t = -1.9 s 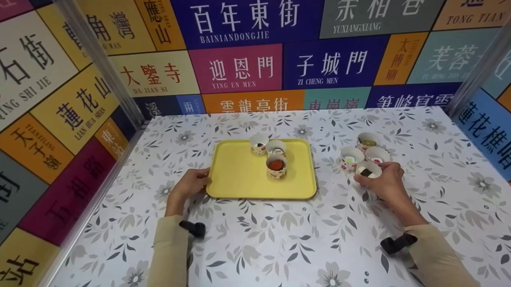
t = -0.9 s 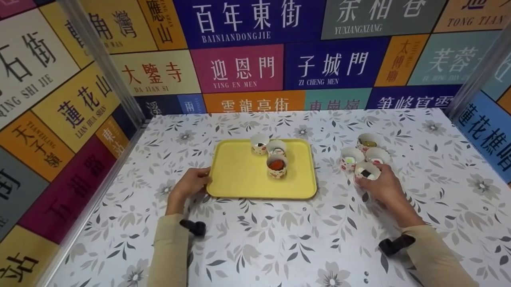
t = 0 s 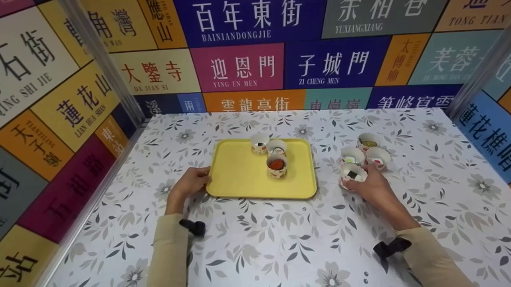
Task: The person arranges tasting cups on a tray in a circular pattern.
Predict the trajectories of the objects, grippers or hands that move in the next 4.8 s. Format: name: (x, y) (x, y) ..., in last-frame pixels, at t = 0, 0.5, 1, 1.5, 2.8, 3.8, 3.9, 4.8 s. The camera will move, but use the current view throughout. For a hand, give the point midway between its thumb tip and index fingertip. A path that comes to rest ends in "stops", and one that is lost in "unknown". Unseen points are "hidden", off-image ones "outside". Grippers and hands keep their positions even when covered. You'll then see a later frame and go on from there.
paper cup with black-and-white sushi: (353, 176) (334, 180) (308, 181) (290, 181) (267, 181) (265, 179) stops
right hand: (357, 170) (336, 173) (310, 175) (291, 177) (270, 177) (275, 177) stops

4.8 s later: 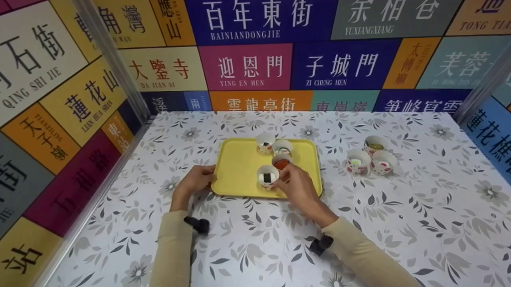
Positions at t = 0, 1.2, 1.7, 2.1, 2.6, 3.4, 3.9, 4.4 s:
right hand: (283, 177) (348, 140) (376, 134) (388, 136) (389, 143) (386, 153) (387, 154) (388, 148)

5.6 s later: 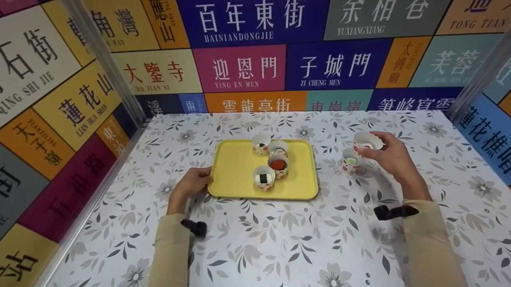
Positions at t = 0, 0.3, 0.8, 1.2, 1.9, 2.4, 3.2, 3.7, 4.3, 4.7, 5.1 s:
paper cup with red-dotted white sushi: (368, 144) (349, 147) (332, 150) (321, 151) (290, 151) (269, 149) (250, 157) (247, 164) stops
right hand: (368, 136) (350, 139) (332, 141) (323, 143) (292, 143) (270, 143) (251, 150) (249, 158) (250, 159) (249, 159) (252, 153)

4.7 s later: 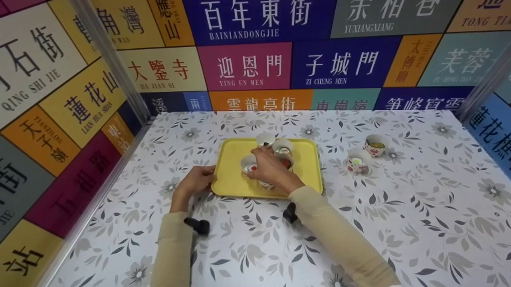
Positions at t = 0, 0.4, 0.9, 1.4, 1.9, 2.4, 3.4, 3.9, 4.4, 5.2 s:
right hand: (253, 158) (256, 152) (280, 142) (311, 137) (336, 139) (353, 137) (362, 143) (360, 149) (361, 152) (353, 149)

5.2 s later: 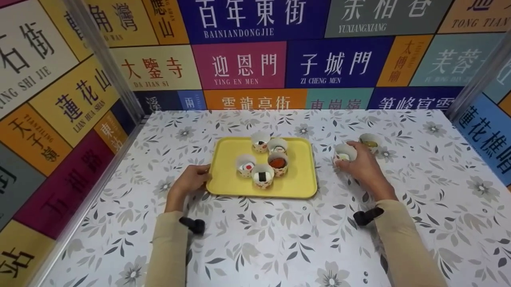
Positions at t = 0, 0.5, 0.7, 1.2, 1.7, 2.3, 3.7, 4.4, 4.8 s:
paper cup with light green sushi: (345, 155) (328, 156) (322, 156) (309, 150) (283, 143) (261, 141) (241, 145) (240, 149) (237, 154)
right hand: (347, 148) (330, 149) (324, 149) (311, 142) (284, 135) (262, 135) (243, 138) (242, 143) (241, 144)

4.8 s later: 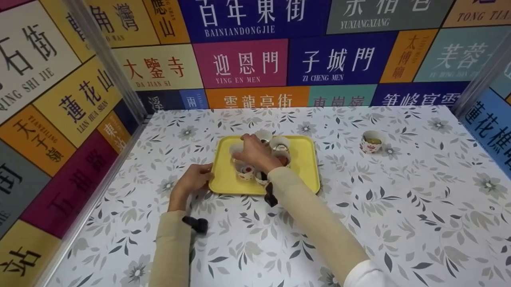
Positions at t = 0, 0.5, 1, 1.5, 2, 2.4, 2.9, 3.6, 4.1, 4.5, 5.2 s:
right hand: (243, 143) (243, 142) (257, 129) (285, 124) (319, 124) (347, 122) (369, 124) (380, 123) (378, 131) stops

